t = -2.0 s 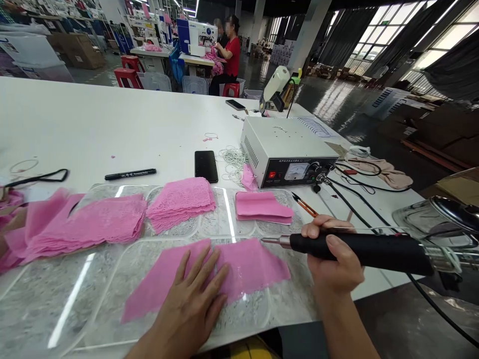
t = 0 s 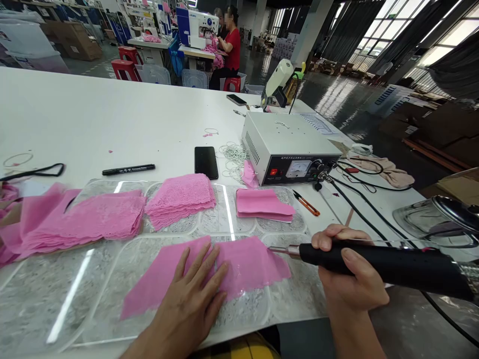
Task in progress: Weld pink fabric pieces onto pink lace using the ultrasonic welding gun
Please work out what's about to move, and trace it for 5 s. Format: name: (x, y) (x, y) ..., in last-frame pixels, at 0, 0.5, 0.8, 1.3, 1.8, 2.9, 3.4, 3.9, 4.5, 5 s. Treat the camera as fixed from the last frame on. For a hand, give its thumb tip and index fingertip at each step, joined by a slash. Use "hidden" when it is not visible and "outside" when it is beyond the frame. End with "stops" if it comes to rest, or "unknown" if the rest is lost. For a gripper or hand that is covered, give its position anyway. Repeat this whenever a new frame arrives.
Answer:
black ultrasonic welding gun: (382, 264) (382, 261) (400, 275) (412, 281) (431, 294) (408, 290) (349, 263) (332, 254) (317, 255) (304, 262)
left hand: (217, 285)/(229, 265) (218, 285)/(229, 265) (217, 284)/(230, 264) (217, 283)/(229, 263) (218, 284)/(229, 264) (218, 285)/(229, 265) (215, 299)/(227, 279) (218, 302)/(227, 280) (221, 312)/(230, 287) (204, 312)/(224, 295)
right hand: (345, 250)/(340, 240) (345, 250)/(341, 243) (361, 259)/(353, 249) (367, 262)/(362, 253) (386, 275)/(377, 264) (380, 276)/(374, 271) (315, 246)/(314, 239) (299, 241)/(299, 236) (287, 240)/(287, 236) (277, 252)/(275, 243)

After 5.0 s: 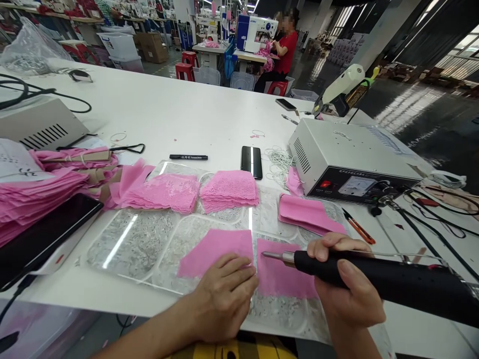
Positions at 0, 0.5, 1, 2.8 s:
black ultrasonic welding gun: (382, 279) (373, 276) (385, 289) outside
pink fabric and lace panel: (283, 275) (283, 275) (283, 275) (230, 254)
left hand: (248, 292)/(268, 284) (251, 301)/(267, 292) (250, 302)/(268, 298) (196, 250)/(199, 254)
right hand: (342, 261)/(338, 252) (330, 258)/(330, 253) (343, 272)/(337, 261) (298, 325)/(292, 310)

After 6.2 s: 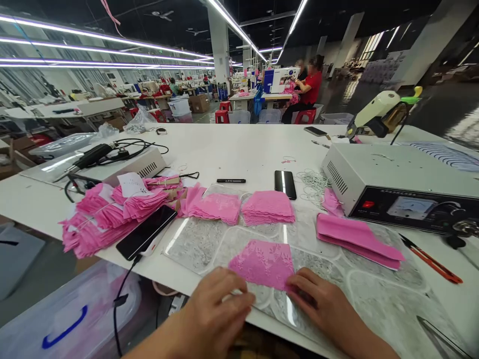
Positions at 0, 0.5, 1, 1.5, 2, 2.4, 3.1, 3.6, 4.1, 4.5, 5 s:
pink fabric and lace panel: (263, 263) (268, 266) (223, 192) hidden hidden hidden hidden hidden hidden hidden hidden
pink lace piece: hidden hidden hidden (260, 201) (262, 201) (260, 196) (245, 255) stops
pink lace piece: hidden hidden hidden hidden hidden hidden hidden (264, 202) (263, 202) (265, 201) (292, 191)
left hand: (240, 303)/(251, 295) (236, 264)/(236, 269) (203, 188)/(205, 193) (242, 208)/(244, 205) (253, 203)/(255, 197) (250, 197)/(249, 199) (232, 222)/(235, 225) (250, 211)/(250, 206) (252, 204)/(251, 200) (258, 208)/(256, 202) (297, 204)/(285, 200)
right hand: (291, 287)/(285, 288) (293, 278)/(298, 289) (240, 194)/(241, 198) (273, 211)/(270, 210) (274, 211)/(270, 211) (279, 204)/(272, 200) (267, 223)/(260, 223) (266, 211)/(260, 209) (259, 209)/(257, 204) (261, 190)/(265, 195) (295, 178)/(299, 184)

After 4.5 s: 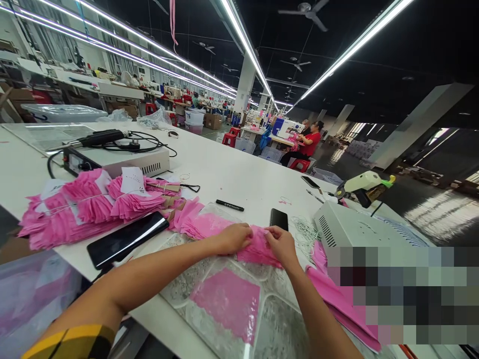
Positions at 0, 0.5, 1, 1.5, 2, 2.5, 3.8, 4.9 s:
pink lace piece: (260, 237) (290, 236) (312, 337) (316, 356) (310, 339) (313, 343) (314, 357) (314, 357)
plain pink fabric piece: hidden hidden hidden hidden hidden hidden (334, 290) (341, 298)
left hand: (253, 243)/(252, 236) (293, 251)/(281, 243) (281, 333)/(284, 333) (300, 357)/outside outside outside (325, 288)/(322, 280) (323, 293)/(321, 294)
right hand: (262, 226)/(263, 231) (299, 225)/(300, 232) (348, 349)/outside outside outside outside (347, 307)/(337, 306) (359, 329)/(347, 316)

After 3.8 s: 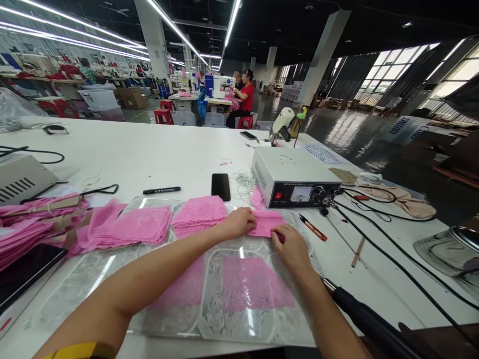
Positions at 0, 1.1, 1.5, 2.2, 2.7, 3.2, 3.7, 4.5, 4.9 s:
plain pink fabric piece: (266, 223) (259, 235) (238, 293) (247, 285) (256, 280) (248, 266) (251, 268) (250, 267) (249, 278)
left hand: (260, 226)/(259, 220) (251, 233)/(250, 235) (239, 284)/(238, 289) (231, 297)/(231, 298) (239, 292)/(234, 294) (285, 303)/(280, 298) (275, 290)/(277, 301) (275, 292)/(280, 300) (274, 283)/(277, 289)
right hand: (274, 232)/(270, 234) (279, 244)/(272, 239) (274, 296)/(260, 293) (282, 303)/(267, 302) (286, 297)/(278, 287) (291, 299)/(287, 285) (293, 300)/(290, 286) (298, 302)/(291, 287) (298, 307)/(291, 304)

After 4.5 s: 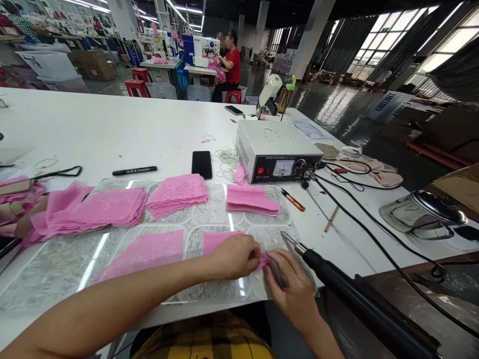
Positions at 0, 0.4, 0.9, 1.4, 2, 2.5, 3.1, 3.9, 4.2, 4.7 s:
plain pink fabric piece: (221, 240) (220, 251) (219, 264) (153, 299) (153, 299) (153, 299) (203, 264) (228, 256) (237, 251) (237, 251)
plain pink fabric piece: hidden (220, 242) (189, 241) (159, 261) (148, 267) (148, 267) (142, 260) stops
left hand: (251, 260)/(255, 266) (250, 252)/(253, 258) (169, 221)/(166, 229) (123, 264)/(128, 270) (92, 295)/(103, 293) (116, 294)/(129, 275) (192, 283)/(200, 276) (205, 271)/(212, 255) (202, 261)/(212, 248) (218, 266)/(228, 243)
right hand: (271, 266)/(265, 255) (271, 270)/(264, 269) (266, 277)/(262, 271) (196, 240)/(196, 240) (182, 236)/(184, 242) (175, 257)/(172, 260) (220, 249)/(213, 251) (245, 248)/(237, 243) (282, 273)/(275, 266) (274, 276)/(266, 260)

